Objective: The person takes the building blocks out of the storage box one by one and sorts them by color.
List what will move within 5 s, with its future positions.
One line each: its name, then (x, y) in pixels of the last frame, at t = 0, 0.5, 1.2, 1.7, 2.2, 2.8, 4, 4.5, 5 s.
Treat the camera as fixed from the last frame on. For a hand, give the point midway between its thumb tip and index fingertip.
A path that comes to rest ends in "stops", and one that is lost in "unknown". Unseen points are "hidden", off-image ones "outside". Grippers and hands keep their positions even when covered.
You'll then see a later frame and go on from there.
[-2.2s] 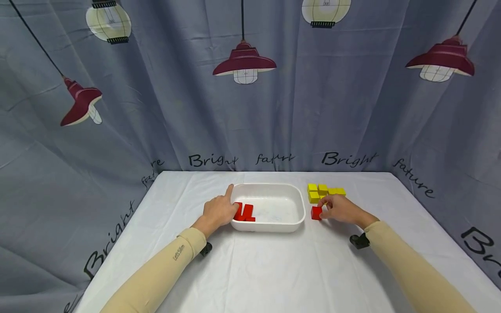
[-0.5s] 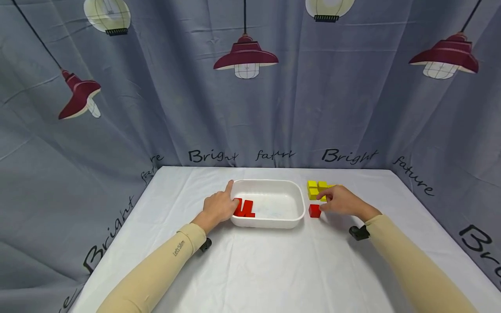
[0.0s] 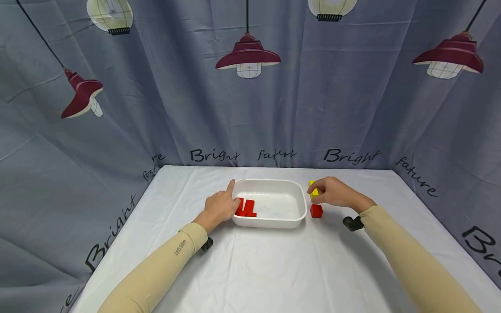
red rectangular block: (249, 207) (249, 207) (249, 207) (249, 207) (249, 207) (249, 207) (250, 208) (254, 201) (261, 196)
right hand: (316, 198) (301, 195) (280, 194) (267, 197) (259, 200) (256, 203) (262, 207) (267, 202) (275, 197)

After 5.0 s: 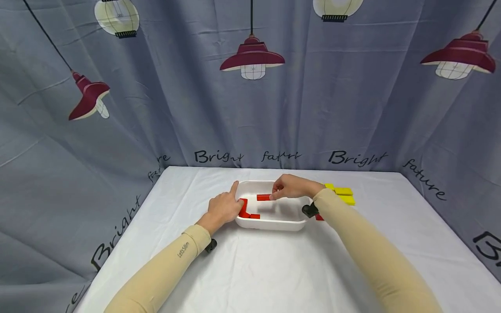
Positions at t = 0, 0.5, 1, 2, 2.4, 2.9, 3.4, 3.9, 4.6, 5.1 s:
red rectangular block: (265, 197) (281, 195) (301, 195) (332, 204) (337, 210) stops
right hand: (278, 199) (296, 198) (316, 198) (345, 206) (349, 211) (348, 217) (346, 217) (346, 215) (333, 204) (317, 202)

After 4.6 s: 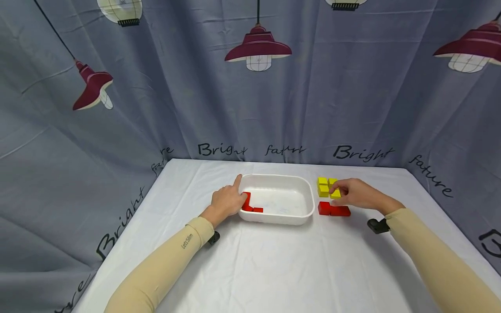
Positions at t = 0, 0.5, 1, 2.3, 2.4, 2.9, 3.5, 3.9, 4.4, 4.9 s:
right hand: (337, 199) (321, 198) (304, 197) (271, 203) (270, 203) (264, 207) (260, 210) (262, 208) (268, 202) (270, 204)

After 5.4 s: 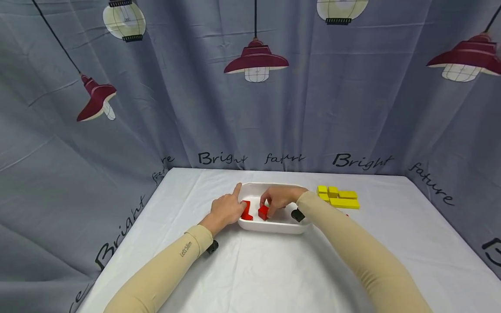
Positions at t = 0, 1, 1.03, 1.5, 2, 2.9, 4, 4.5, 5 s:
red cube block: (264, 212) (278, 202) (279, 202) (292, 199) (308, 198) (337, 203) (357, 212) (358, 217) (360, 221)
right hand: (271, 214) (285, 204) (286, 204) (297, 202) (314, 201) (343, 205) (363, 213) (364, 219) (355, 213)

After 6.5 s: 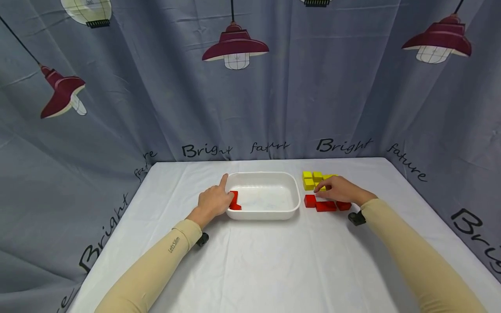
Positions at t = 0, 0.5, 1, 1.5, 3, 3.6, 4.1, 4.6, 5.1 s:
right hand: (322, 195) (320, 199) (334, 195) (343, 200) (293, 180) (270, 183) (257, 187) (249, 192) (241, 195)

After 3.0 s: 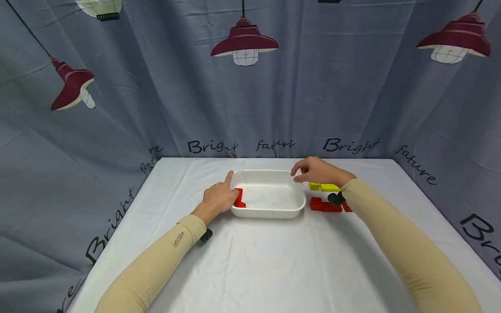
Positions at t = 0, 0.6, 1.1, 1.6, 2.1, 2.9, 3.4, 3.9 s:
red rectangular block: (239, 196) (239, 196) (239, 196) (239, 196) (239, 196) (243, 196) (247, 194) (252, 192)
right hand: (300, 179) (275, 182) (263, 186) (254, 190) (247, 193) (253, 193) (260, 192) (265, 191)

